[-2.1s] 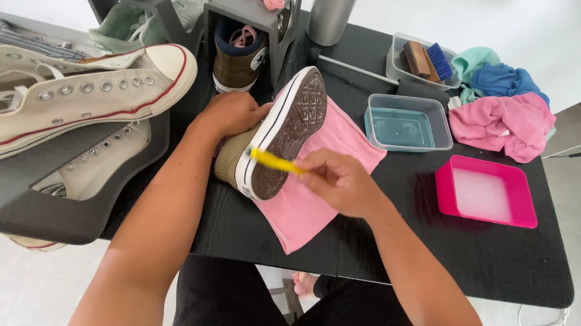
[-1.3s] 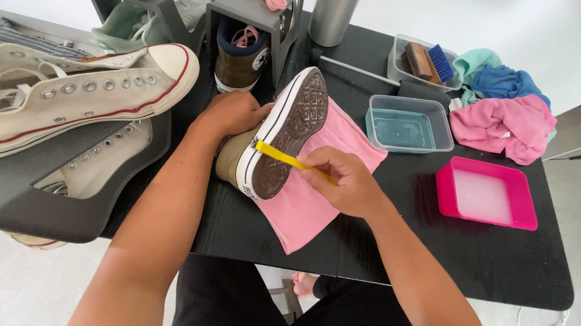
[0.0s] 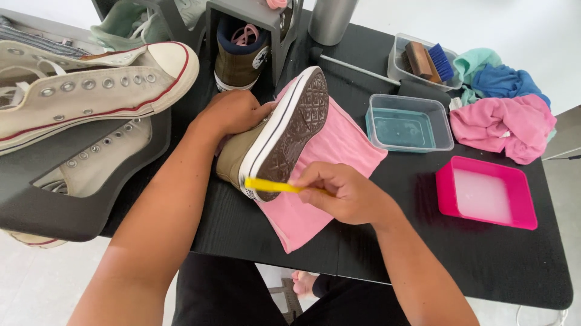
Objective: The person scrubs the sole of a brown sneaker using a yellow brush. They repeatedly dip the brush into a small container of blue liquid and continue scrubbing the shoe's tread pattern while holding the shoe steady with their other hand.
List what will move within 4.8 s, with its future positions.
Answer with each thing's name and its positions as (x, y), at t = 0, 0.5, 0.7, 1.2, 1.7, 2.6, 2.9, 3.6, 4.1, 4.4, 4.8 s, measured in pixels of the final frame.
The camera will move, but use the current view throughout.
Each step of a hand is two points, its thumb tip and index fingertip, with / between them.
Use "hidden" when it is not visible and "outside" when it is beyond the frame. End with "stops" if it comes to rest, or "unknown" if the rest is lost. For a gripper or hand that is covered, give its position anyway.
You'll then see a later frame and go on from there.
yellow brush: (289, 187) (305, 192) (304, 193) (302, 188) (308, 170) (303, 176) (300, 172) (309, 187) (308, 168) (305, 177) (318, 144)
right hand: (300, 190)/(294, 188) (316, 193)/(310, 195) (312, 197)/(307, 196) (311, 192)/(308, 191) (316, 177)/(314, 173) (307, 182)/(309, 176) (305, 179)/(304, 173) (318, 191)/(314, 191) (318, 171)/(316, 170) (308, 181)/(309, 176) (323, 149)/(320, 149)

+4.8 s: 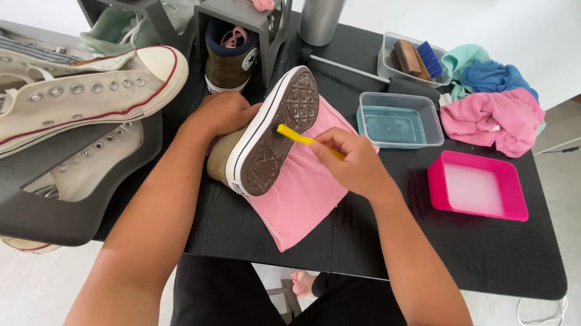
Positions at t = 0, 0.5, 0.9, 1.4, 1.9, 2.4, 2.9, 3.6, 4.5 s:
yellow brush: (309, 142) (311, 148) (317, 141) (317, 143) (315, 150) (315, 153) (296, 150) (305, 161) (310, 150)
right hand: (314, 148)/(311, 148) (316, 151)/(306, 159) (320, 150)/(312, 152) (325, 143)/(332, 164) (324, 152)/(328, 169) (324, 156)/(329, 170) (307, 152)/(310, 173) (311, 161)/(315, 174) (312, 150)/(314, 163)

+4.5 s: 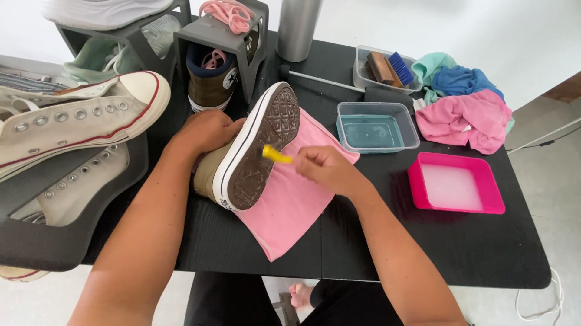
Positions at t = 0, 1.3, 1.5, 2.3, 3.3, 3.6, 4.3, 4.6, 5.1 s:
yellow brush: (290, 160) (295, 143) (287, 155) (293, 145) (289, 148) (293, 143) (306, 129) (304, 129) (305, 135)
right hand: (293, 161)/(295, 173) (301, 146)/(304, 159) (293, 159)/(297, 168) (300, 149)/(296, 141) (297, 155)/(291, 148) (299, 147)/(296, 142) (314, 137)/(309, 128) (313, 137)/(308, 128) (318, 145)/(310, 135)

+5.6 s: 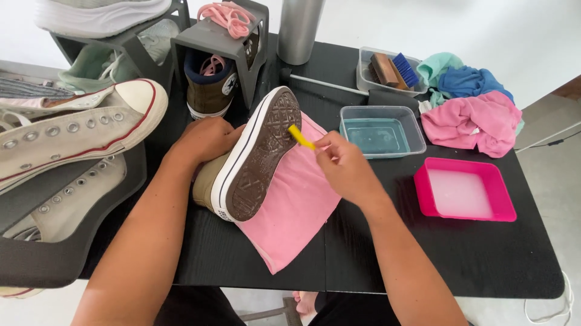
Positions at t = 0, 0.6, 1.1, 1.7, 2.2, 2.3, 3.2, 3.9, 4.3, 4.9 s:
yellow brush: (310, 145) (306, 156) (312, 147) (297, 154) (290, 160) (289, 164) (283, 189) (291, 187) (293, 186) (299, 189)
right hand: (321, 155)/(313, 147) (316, 164)/(310, 158) (319, 153)/(315, 146) (307, 163)/(302, 155) (297, 167)/(293, 161) (299, 172)/(293, 163) (290, 195)/(285, 187) (299, 190)/(292, 186) (300, 190)/(293, 187) (310, 189)/(303, 189)

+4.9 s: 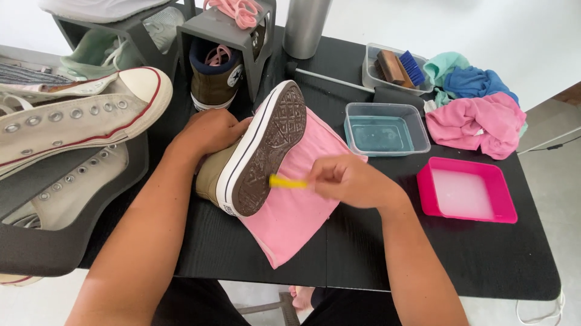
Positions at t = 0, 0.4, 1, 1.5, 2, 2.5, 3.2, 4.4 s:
yellow brush: (303, 185) (352, 120) (381, 128) (384, 127) (374, 130) (373, 130) (373, 131) (382, 126)
right hand: (314, 185)/(307, 185) (353, 134)/(355, 112) (383, 136)/(387, 129) (389, 134)/(389, 127) (379, 136)/(378, 129) (379, 134)/(378, 131) (379, 136)/(376, 134) (387, 133)/(386, 127)

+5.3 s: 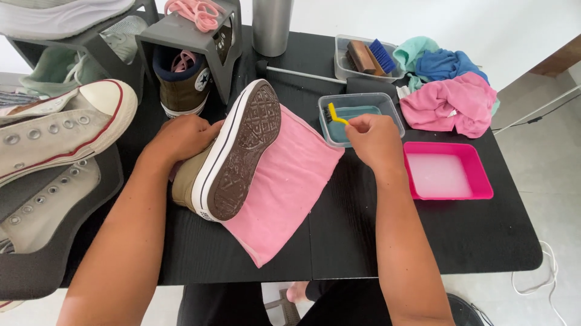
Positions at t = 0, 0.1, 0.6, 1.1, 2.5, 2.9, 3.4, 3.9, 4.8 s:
yellow brush: (345, 122) (344, 123) (349, 120) (345, 125) (296, 120) (296, 121) (290, 127) (291, 123) (284, 133)
right hand: (349, 130)/(349, 124) (347, 131)/(346, 125) (350, 126)/(349, 123) (346, 130)/(345, 126) (303, 131)/(299, 116) (302, 132)/(298, 117) (297, 134)/(292, 126) (298, 132)/(294, 126) (291, 138)/(300, 160)

